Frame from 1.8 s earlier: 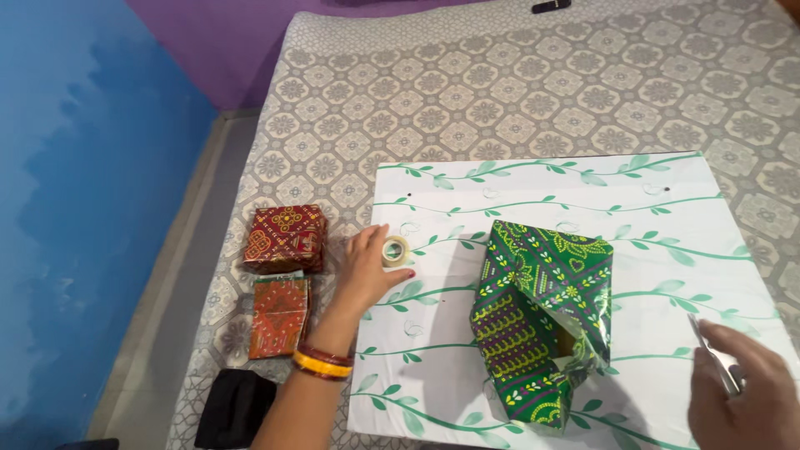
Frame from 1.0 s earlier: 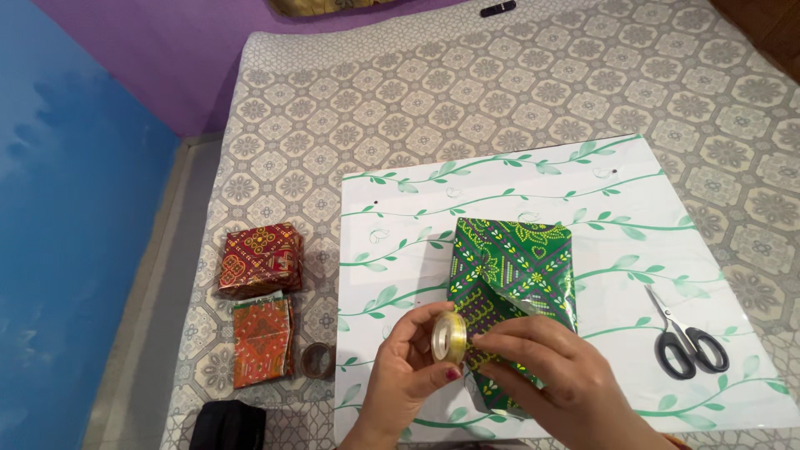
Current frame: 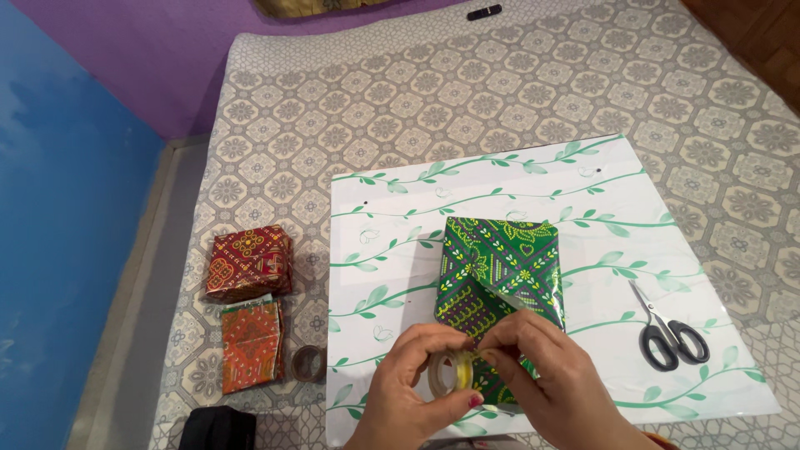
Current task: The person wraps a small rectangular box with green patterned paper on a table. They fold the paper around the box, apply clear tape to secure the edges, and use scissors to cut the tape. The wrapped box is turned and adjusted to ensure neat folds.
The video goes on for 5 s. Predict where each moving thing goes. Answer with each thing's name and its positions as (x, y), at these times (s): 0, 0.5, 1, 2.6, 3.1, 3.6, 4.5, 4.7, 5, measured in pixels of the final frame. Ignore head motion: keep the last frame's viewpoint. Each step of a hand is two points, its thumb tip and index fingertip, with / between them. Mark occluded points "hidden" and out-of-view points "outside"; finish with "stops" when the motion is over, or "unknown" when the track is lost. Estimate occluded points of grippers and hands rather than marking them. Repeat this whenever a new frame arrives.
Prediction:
roll of clear yellowish tape: (450, 373) (455, 410) (418, 385) (420, 374) (420, 377) (436, 390) (432, 397) (422, 393) (415, 385)
black-handled scissors: (662, 329) (662, 329) (655, 324) hidden (545, 409) (522, 404) (517, 404) (633, 380) (630, 334)
left hand: (476, 400)/(460, 342) (469, 446)/(487, 387) (429, 406)/(443, 347) (434, 400)/(444, 335) (429, 413)/(445, 339) (445, 429)/(464, 351) (437, 442)/(460, 349) (420, 431)/(449, 338) (401, 414)/(445, 326)
right hand: (492, 357)/(494, 346) (501, 375)/(506, 373) (644, 335)/(659, 322) unknown

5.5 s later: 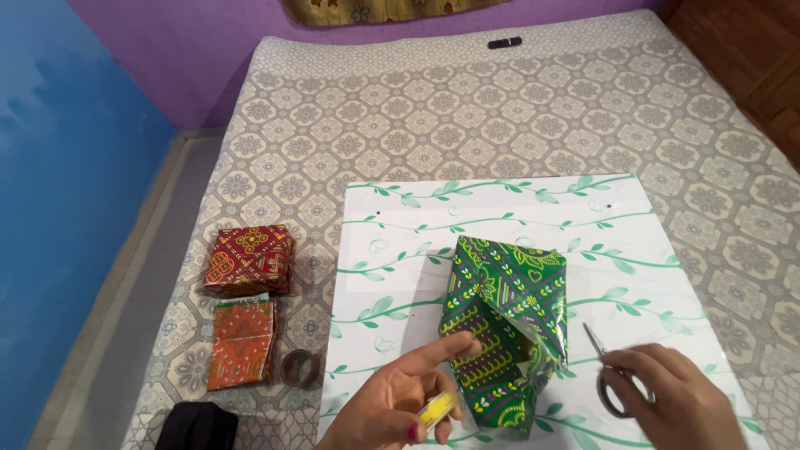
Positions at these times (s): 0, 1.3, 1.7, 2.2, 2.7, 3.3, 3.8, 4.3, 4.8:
roll of clear yellowish tape: (435, 410) (423, 433) (386, 336) stops
box in green patterned paper: (505, 328) (505, 328) (505, 328) (505, 328) (517, 329) (523, 340) (522, 341) (524, 347) (511, 346)
left hand: (416, 430)/(468, 345) (396, 409)/(483, 346) (413, 347)/(400, 290) (505, 445)/(494, 384) (482, 411)/(478, 405) outside (475, 413)/(483, 410) (471, 415)/(480, 419) (495, 435)/(452, 396)
right hand: (604, 378)/(607, 360) (499, 377)/(492, 359) (617, 327)/(615, 321) (626, 429)/(664, 402) (537, 392)/(562, 386) (566, 428)/(590, 446) (566, 436)/(580, 449) (535, 439)/(546, 449) (551, 411)/(594, 407)

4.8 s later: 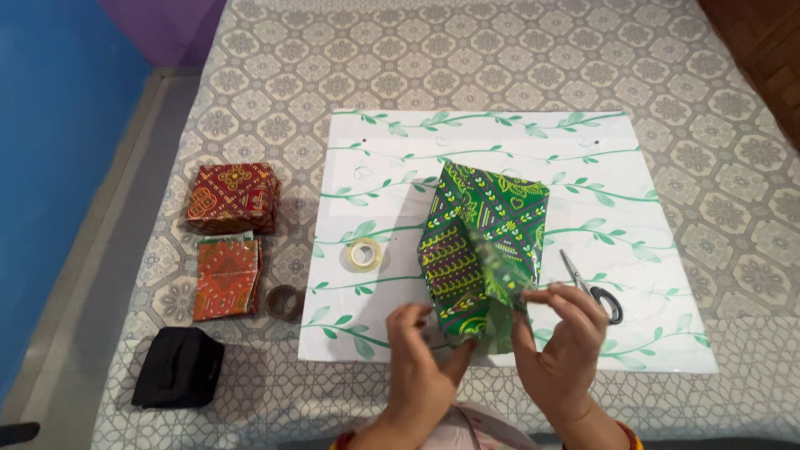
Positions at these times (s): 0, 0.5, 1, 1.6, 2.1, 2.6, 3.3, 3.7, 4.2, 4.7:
box in green patterned paper: (484, 252) (483, 247) (489, 231) (494, 232) (490, 233) (488, 236) (484, 252) (482, 244) (485, 236) (486, 237)
left hand: (465, 344)/(426, 309) (473, 295)/(419, 253) (460, 290)/(427, 246) (454, 292)/(431, 267) (458, 297)/(426, 261) (441, 298)/(417, 255) (447, 388)/(452, 367) (456, 346)/(467, 321) (455, 319)/(474, 313) (453, 314)/(476, 311)
right hand: (518, 318)/(557, 303) (500, 327)/(557, 288) (522, 293)/(571, 253) (539, 307)/(577, 275) (528, 308)/(572, 272) (523, 312)/(579, 276) (534, 324)/(596, 307) (522, 276)/(545, 241) (508, 305)/(509, 279) (497, 318)/(497, 300)

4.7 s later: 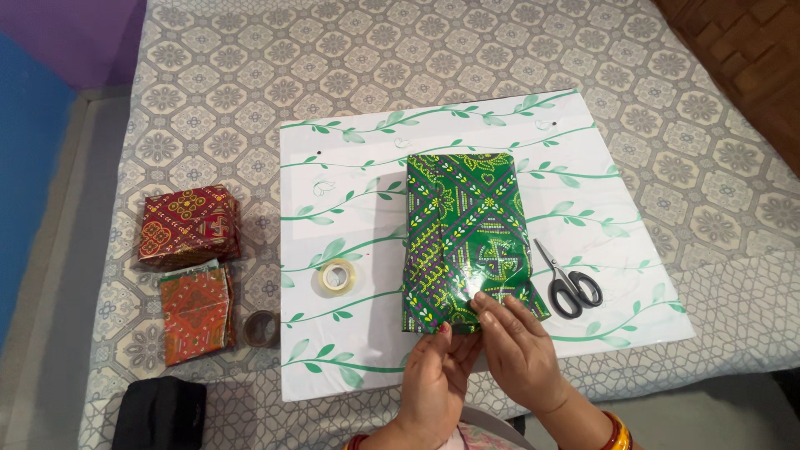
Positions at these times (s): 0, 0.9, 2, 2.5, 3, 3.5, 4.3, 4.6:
left hand: (441, 326)/(464, 319) (446, 326)/(448, 317) (448, 327)/(455, 318) stops
right hand: (486, 324)/(485, 310) (530, 327)/(550, 312) (519, 370)/(507, 358) (506, 333)/(484, 331) (500, 323)/(480, 323) (484, 333)/(477, 319) (467, 328)/(487, 304) (469, 311)/(486, 300)

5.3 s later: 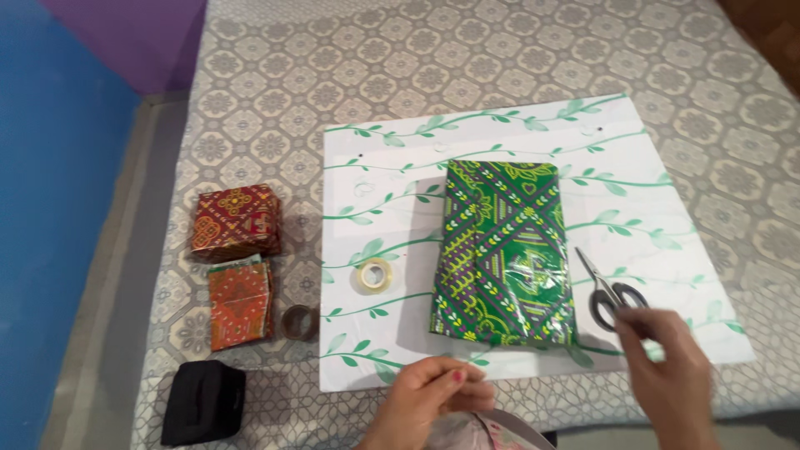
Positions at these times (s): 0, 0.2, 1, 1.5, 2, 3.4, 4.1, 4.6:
roll of clear yellowish tape: (372, 275) (372, 275) (455, 302) (479, 330) (483, 344) (488, 383) (490, 378) (476, 342)
left hand: (455, 368)/(472, 369) (378, 326)/(376, 306) (461, 338)/(450, 272) (485, 366)/(471, 299) (487, 375)/(488, 313) (476, 404)/(506, 349) (475, 395)/(505, 354) (458, 359)/(487, 321)
right hand: (624, 327)/(629, 316) (641, 340)/(648, 337) (554, 344)/(555, 325) (509, 334)/(512, 319) (513, 330)/(514, 326) (517, 339)/(516, 338) (597, 272)/(587, 277) (625, 318)/(640, 289)

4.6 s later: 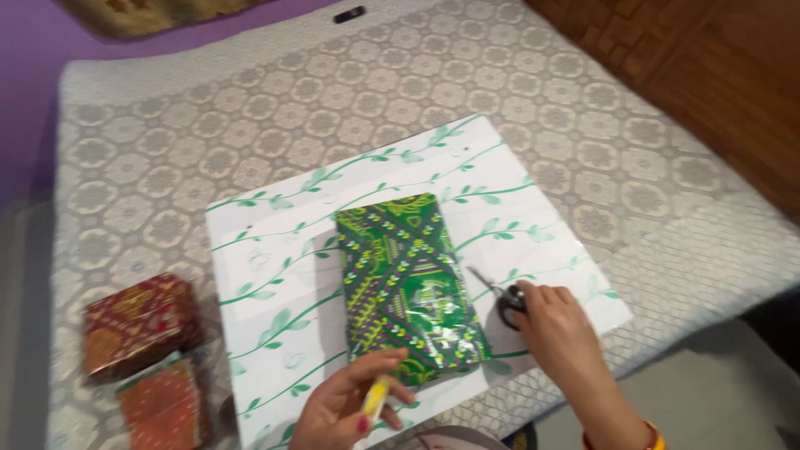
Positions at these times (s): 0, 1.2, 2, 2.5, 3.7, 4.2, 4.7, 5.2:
roll of clear yellowish tape: (375, 397) (375, 405) (376, 409) (376, 413) (389, 448) (387, 446) stops
black-handled scissors: (504, 299) (464, 405) (453, 408) (460, 401) (496, 319) stops
left hand: (369, 416)/(392, 365) (371, 422)/(395, 369) (371, 429)/(397, 376) (368, 435)/(392, 362) outside/(402, 398) outside/(411, 407) outside/(411, 404) outside/(413, 403)
right hand: (518, 316)/(521, 287) (488, 425)/(454, 391) (472, 428)/(440, 396) (490, 414)/(460, 385) (415, 372)/(403, 368) (411, 381)/(411, 384) (410, 366)/(413, 382) (410, 375)/(416, 380)

